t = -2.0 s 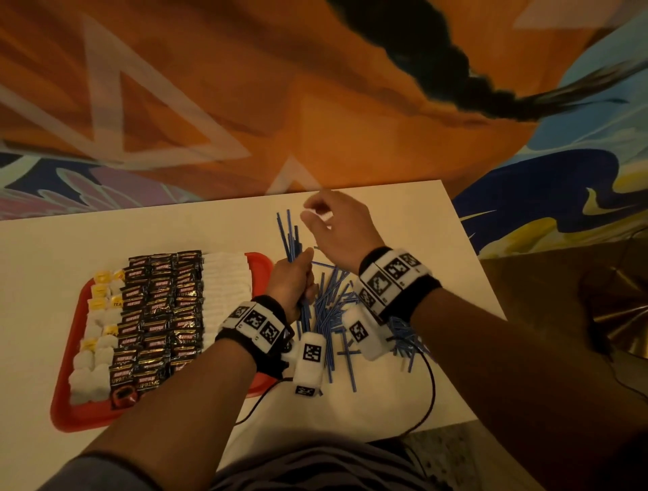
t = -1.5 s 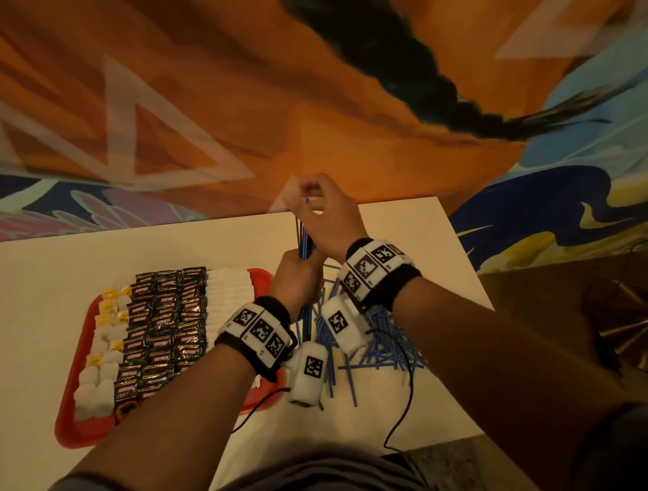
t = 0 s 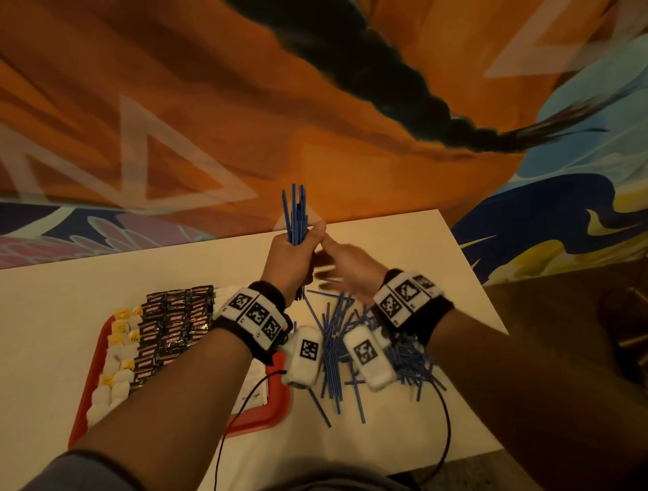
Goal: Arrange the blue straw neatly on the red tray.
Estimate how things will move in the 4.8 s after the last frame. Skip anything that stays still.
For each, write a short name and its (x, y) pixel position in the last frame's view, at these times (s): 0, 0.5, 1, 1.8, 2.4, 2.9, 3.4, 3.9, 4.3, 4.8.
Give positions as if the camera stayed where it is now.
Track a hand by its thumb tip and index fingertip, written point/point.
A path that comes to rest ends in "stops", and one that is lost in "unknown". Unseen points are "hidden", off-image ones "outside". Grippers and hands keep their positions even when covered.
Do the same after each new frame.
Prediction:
bundle of blue straws: (298, 238) (297, 223) (300, 212) (291, 230) (296, 233) (300, 231) (299, 232) (302, 225) (289, 237) (284, 251)
left hand: (323, 223)/(310, 248) (298, 233)/(284, 242) (294, 218)/(296, 190) (280, 214)/(281, 222) (283, 221)/(278, 226) (281, 206)/(270, 218) (296, 205)/(294, 226) (285, 200)/(285, 220) (279, 200)/(268, 228) (269, 217)/(259, 246)
right hand: (316, 228)/(305, 259) (292, 225)/(312, 232) (309, 209)/(314, 211) (308, 228)/(317, 231) (295, 248)/(312, 240) (309, 238)/(318, 232) (300, 240)/(302, 225) (335, 151)/(311, 177) (285, 265)/(287, 249) (287, 269)/(305, 264)

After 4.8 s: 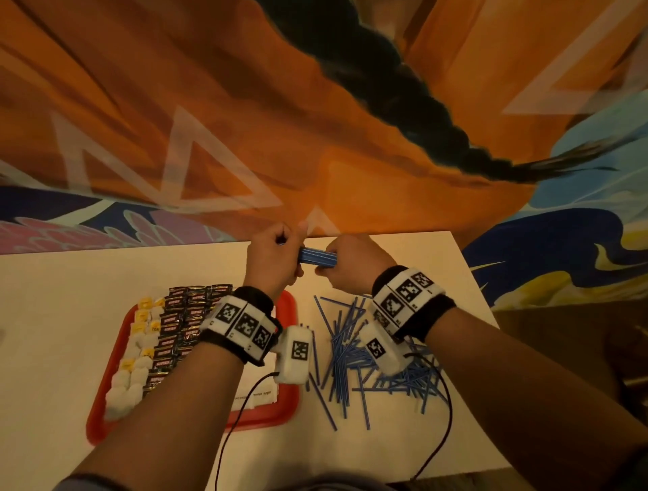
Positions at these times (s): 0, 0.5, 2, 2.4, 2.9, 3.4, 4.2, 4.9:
bundle of blue straws: (314, 255) (302, 257) (284, 317) stops
left hand: (304, 223)/(293, 248) (290, 231)/(299, 258) (286, 320)/(282, 325) (281, 310)/(273, 313) (280, 334)/(287, 315) (282, 334)/(285, 319) (392, 365)/(366, 326) (389, 361)/(370, 335)
right hand: (314, 272)/(331, 269) (312, 207)/(304, 219) (302, 353)/(309, 367) (297, 344)/(299, 346) (290, 341)/(285, 325) (289, 338)/(288, 325) (403, 371)/(408, 351) (421, 374)/(415, 357)

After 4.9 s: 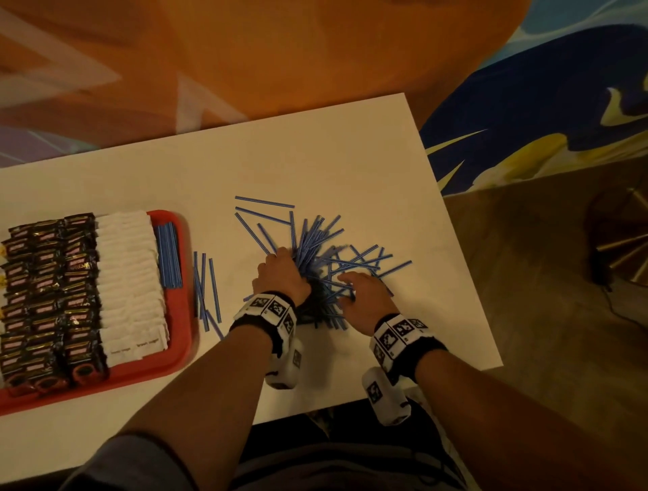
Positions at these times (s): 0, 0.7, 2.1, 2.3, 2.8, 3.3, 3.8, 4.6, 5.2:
bundle of blue straws: (302, 265) (262, 245) (219, 202) (210, 196) (189, 188) (179, 186) (106, 139) outside (142, 201)
left hand: (306, 283)/(285, 254) (262, 254)/(263, 252) (221, 233)/(208, 198) (218, 216)/(199, 188) (213, 171)/(201, 209) (216, 167)/(189, 212) (120, 85)/(95, 133) outside/(7, 117) (147, 140)/(180, 196)
right hand: (342, 295)/(338, 274) (337, 291)/(335, 274) (214, 161)/(235, 126) (217, 142)/(213, 128) (179, 93)/(186, 98) (161, 62)/(142, 66) (144, 247)/(158, 232) (210, 241)/(213, 269) (158, 193)/(180, 170)

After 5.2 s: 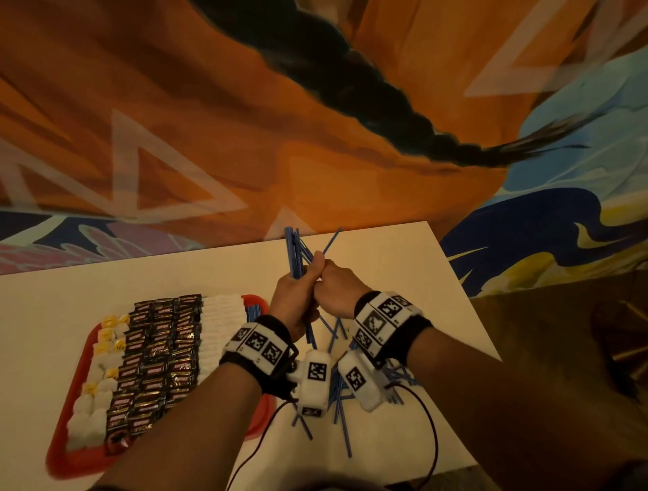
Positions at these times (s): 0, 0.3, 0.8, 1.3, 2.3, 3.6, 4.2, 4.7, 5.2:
bundle of blue straws: (301, 283) (299, 277) (296, 280) (299, 281) (300, 279) (301, 255) (306, 258) (309, 242) (314, 241)
left hand: (323, 250)/(323, 282) (318, 250)/(320, 269) (307, 261)/(312, 280) (313, 267)/(304, 286) (307, 255)/(315, 273) (322, 258)/(295, 273) (301, 259)/(296, 250) (309, 229)/(312, 236) (308, 225)/(309, 235)
right hand: (312, 279)/(316, 267) (310, 283)/(308, 263) (304, 282)/(306, 272) (297, 238)/(302, 242) (307, 251)/(316, 249) (311, 188)/(311, 208) (315, 263)/(315, 256) (313, 245)/(320, 237) (337, 172)/(318, 188)

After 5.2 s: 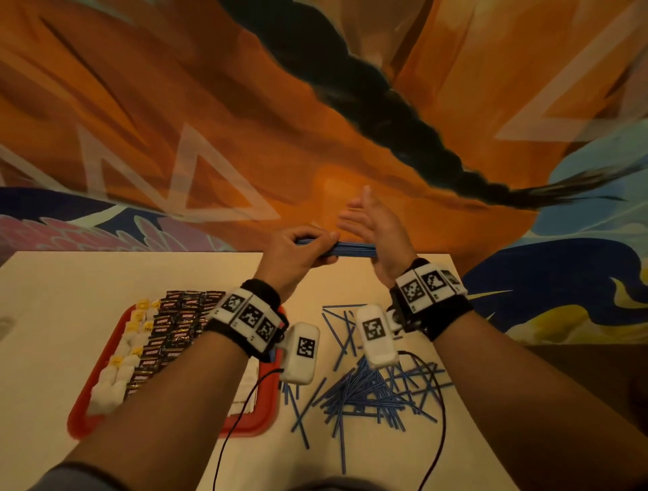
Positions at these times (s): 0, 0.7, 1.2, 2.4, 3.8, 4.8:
bundle of blue straws: (336, 248) (320, 262) (314, 253) (263, 319) (264, 384) (263, 383)
left hand: (333, 233)/(333, 242) (304, 239)/(308, 249) (306, 223)/(311, 248) (269, 309)/(268, 325) (264, 385)/(262, 375) (264, 404)/(268, 370)
right hand: (365, 189)/(347, 203) (330, 273)/(326, 268) (333, 210)/(323, 209) (265, 357)/(270, 351) (271, 404)/(267, 393) (275, 409)/(267, 377)

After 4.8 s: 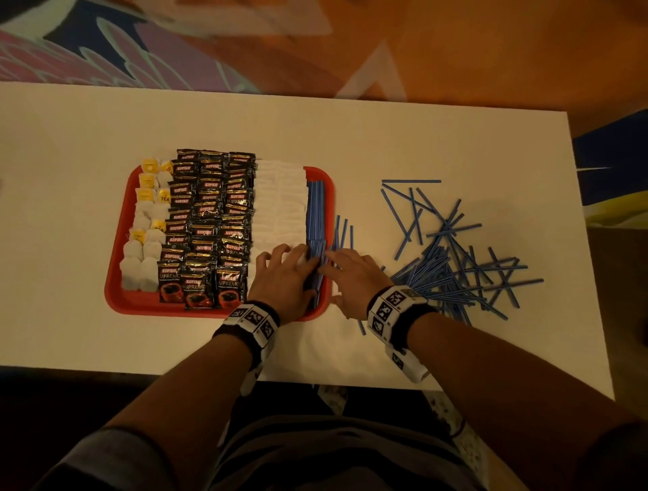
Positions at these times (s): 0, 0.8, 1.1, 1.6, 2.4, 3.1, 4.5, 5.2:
bundle of blue straws: (315, 271) (359, 274) (359, 274) (359, 274) (359, 274) (359, 274) (359, 274) hidden
bundle of blue straws: hidden (421, 272) (426, 272) (427, 257) (392, 230) (421, 258) (444, 223) (429, 161)
left hand: (317, 291)/(318, 255) (388, 298)/(388, 261) (412, 278)/(376, 247) (412, 271)/(407, 251) (403, 232)/(394, 246) (402, 284)/(397, 279) (459, 227)/(442, 251) (452, 148)/(443, 179)
right hand: (330, 298)/(318, 264) (444, 302)/(447, 276) (449, 309)/(453, 277) (458, 292)/(460, 271) (454, 281)/(455, 269) (436, 287)/(428, 270) (481, 160)/(465, 165) (415, 257)/(402, 247)

